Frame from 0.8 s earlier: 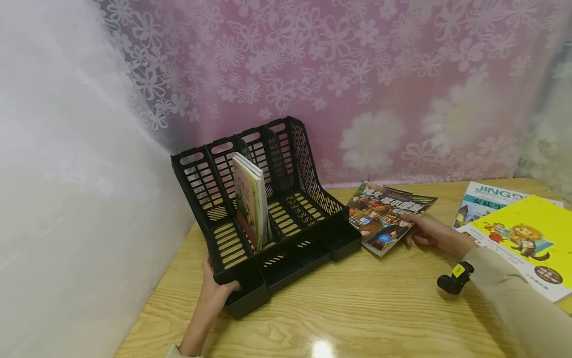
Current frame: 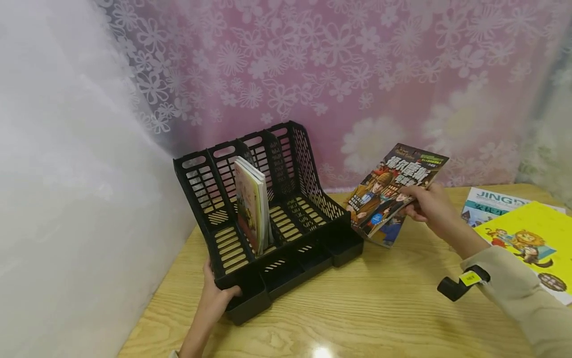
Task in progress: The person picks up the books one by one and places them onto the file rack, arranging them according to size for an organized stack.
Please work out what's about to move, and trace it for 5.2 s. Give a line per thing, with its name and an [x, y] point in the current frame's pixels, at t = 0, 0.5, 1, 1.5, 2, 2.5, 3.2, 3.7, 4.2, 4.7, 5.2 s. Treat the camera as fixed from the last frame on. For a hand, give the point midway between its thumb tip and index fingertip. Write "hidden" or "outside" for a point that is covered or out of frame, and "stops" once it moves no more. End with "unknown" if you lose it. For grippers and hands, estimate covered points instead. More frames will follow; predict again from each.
dark detective comic book with blue round badge: [395, 190] [392, 184] [388, 184] [362, 189] [337, 196] [307, 205] [268, 202] [271, 195] [241, 200] [228, 203] [230, 211]
right hand: [402, 193] [401, 198] [398, 194] [373, 198] [354, 212] [326, 222] [279, 210] [279, 211] [250, 208] [241, 208] [243, 217]

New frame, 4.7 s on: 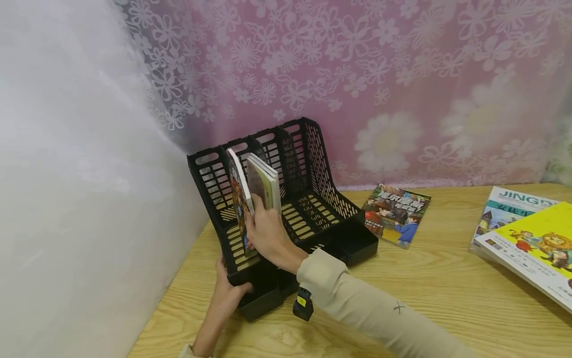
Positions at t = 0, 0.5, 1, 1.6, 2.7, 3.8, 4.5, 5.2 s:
dark detective comic book with blue round badge: [240, 200] [242, 208] [241, 209] [239, 209] [241, 215] stops
right hand: [253, 205] [256, 215] [253, 219] [252, 222] [393, 189] [415, 212] [417, 213] [414, 218]

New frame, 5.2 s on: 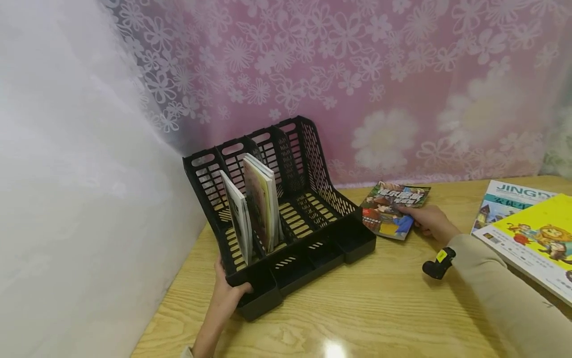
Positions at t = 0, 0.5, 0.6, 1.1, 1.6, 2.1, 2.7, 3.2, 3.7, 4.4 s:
detective comic book with red and blue figures: [393, 209] [395, 212] [396, 212] [409, 218] [421, 201] [403, 186] [335, 203] [292, 215] [246, 223] [244, 210]
right hand: [412, 215] [411, 221] [414, 221] [427, 215] [440, 199] [418, 185] [352, 198] [310, 213] [260, 221] [258, 223]

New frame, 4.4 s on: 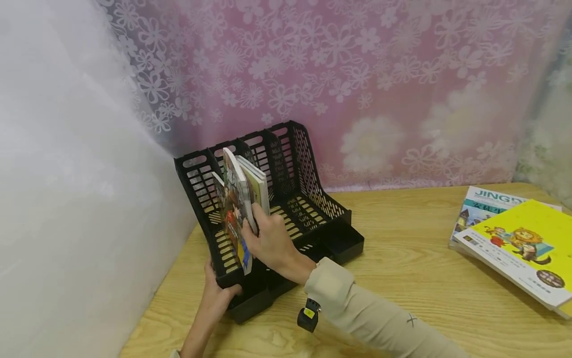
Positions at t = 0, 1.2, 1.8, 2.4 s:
detective comic book with red and blue figures: [238, 211] [231, 224] [230, 220] [215, 213]

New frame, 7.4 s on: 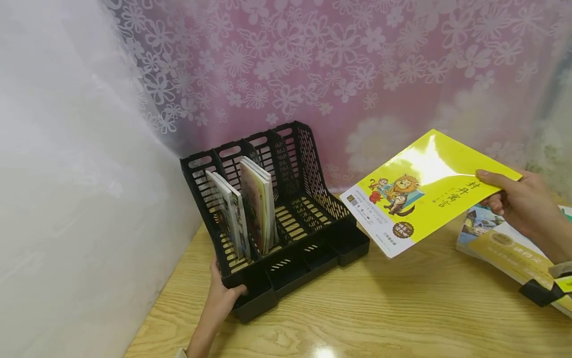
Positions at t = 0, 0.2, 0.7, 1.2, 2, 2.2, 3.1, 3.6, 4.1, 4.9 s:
yellow book with cartoon lion: [425, 190] [408, 188] [376, 184] [360, 176] [333, 168] [325, 166] [295, 179] [293, 184] [290, 186] [287, 184]
right hand: [476, 171] [461, 168] [424, 163] [405, 158] [369, 154] [357, 153] [312, 160] [305, 169] [300, 169] [299, 162]

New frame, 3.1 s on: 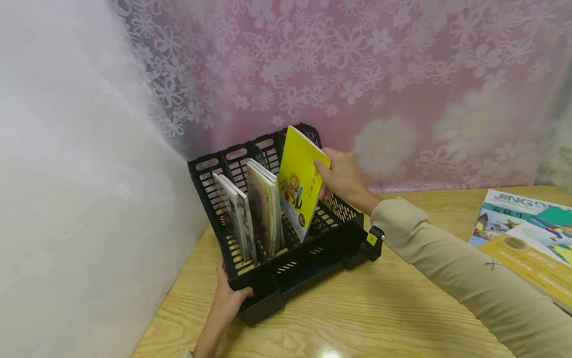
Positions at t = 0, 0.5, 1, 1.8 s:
right hand: [318, 161] [311, 171] [306, 170] [305, 163]

